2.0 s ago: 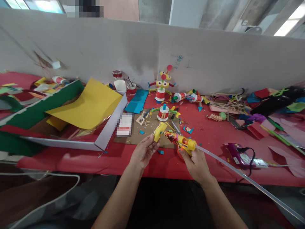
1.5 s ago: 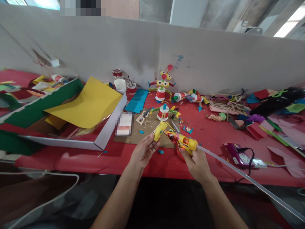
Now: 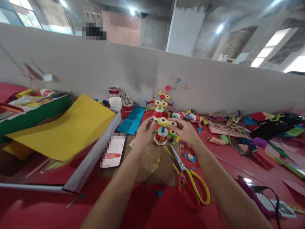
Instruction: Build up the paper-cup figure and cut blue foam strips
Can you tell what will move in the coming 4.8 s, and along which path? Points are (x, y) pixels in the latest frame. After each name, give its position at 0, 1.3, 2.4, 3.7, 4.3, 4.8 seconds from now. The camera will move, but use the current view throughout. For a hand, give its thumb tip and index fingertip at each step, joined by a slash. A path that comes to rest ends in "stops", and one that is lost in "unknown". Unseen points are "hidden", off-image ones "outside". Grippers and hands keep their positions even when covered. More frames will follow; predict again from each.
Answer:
left hand: (158, 124)/(158, 120) (164, 131)/(162, 132) (154, 141)/(157, 138) (157, 140)/(161, 132) (159, 136)/(160, 132) (164, 131)/(161, 130)

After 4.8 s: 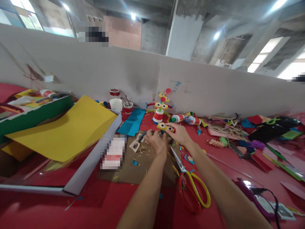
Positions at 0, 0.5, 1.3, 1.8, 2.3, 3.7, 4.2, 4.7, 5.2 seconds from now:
right hand: (167, 130)/(164, 125) (168, 130)/(163, 125) (169, 131)/(163, 123) (168, 130)/(163, 121) (183, 136)/(178, 134) (171, 154)/(168, 158) (173, 150)/(174, 148) (176, 129)/(173, 126) (167, 128)/(163, 123)

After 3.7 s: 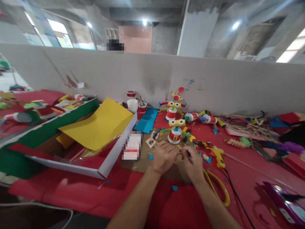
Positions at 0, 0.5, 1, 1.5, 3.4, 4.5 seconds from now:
left hand: (177, 151)/(179, 154) (154, 137)/(149, 126) (165, 139)/(158, 127) (175, 133)/(171, 129) unknown
right hand: (185, 149)/(183, 153) (188, 146)/(189, 144) (190, 125)/(187, 122) (181, 125)/(177, 121) (183, 129)/(180, 121) (181, 129)/(183, 125)

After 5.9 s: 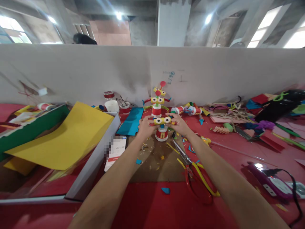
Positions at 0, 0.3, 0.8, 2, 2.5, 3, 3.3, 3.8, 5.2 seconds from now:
small blue foam scrap: (165, 190) (165, 190) (165, 190) (165, 190) (165, 190) (165, 190) (165, 190) (165, 190) (175, 202)
left hand: (159, 125)/(157, 122) (158, 127)/(156, 120) (157, 128)/(156, 122) (157, 128)/(156, 122) (153, 128)/(151, 122) (153, 132)/(144, 119) (148, 137)/(139, 126) (143, 165)/(145, 159) outside

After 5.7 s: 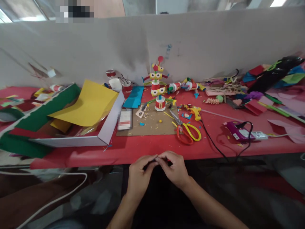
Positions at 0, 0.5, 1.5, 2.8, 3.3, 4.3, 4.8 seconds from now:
small yellow pom-pom: (160, 121) (160, 121) (159, 109) (158, 109) (160, 108) (157, 107) (151, 104)
small blue foam scrap: (156, 140) (147, 141) (153, 122) stops
left hand: (155, 163)/(157, 156) (149, 135)/(151, 138) (157, 109)/(158, 112) (158, 108)/(158, 109) (159, 108)/(159, 106) (155, 108)/(155, 106) (151, 106)/(151, 105)
right hand: (159, 156)/(158, 159) (165, 132)/(163, 134) (160, 109)/(161, 107) (161, 110)/(159, 109) (163, 108)/(161, 108) (163, 108)/(159, 104) (161, 110)/(159, 106)

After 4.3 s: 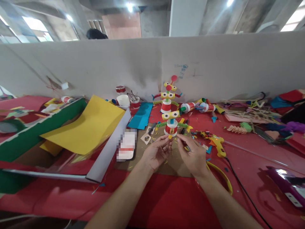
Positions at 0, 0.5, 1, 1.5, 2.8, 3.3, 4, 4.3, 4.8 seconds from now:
small yellow pom-pom: (170, 137) (162, 132) (170, 140) (172, 140) (169, 137) (177, 159) (170, 163) (172, 178) (162, 135)
left hand: (169, 139)/(168, 135) (163, 135)/(162, 133) (170, 141)/(168, 138) (171, 141)/(169, 139) (167, 139)/(167, 134) (175, 158)/(177, 155) (172, 163)/(178, 159) (178, 177)/(186, 175) (163, 137)/(162, 134)
right hand: (180, 141)/(175, 135) (177, 143)/(173, 137) (172, 143)/(170, 138) (173, 142)/(171, 139) (176, 138)/(171, 138) (176, 138)/(172, 139) (167, 158)/(166, 158) unknown

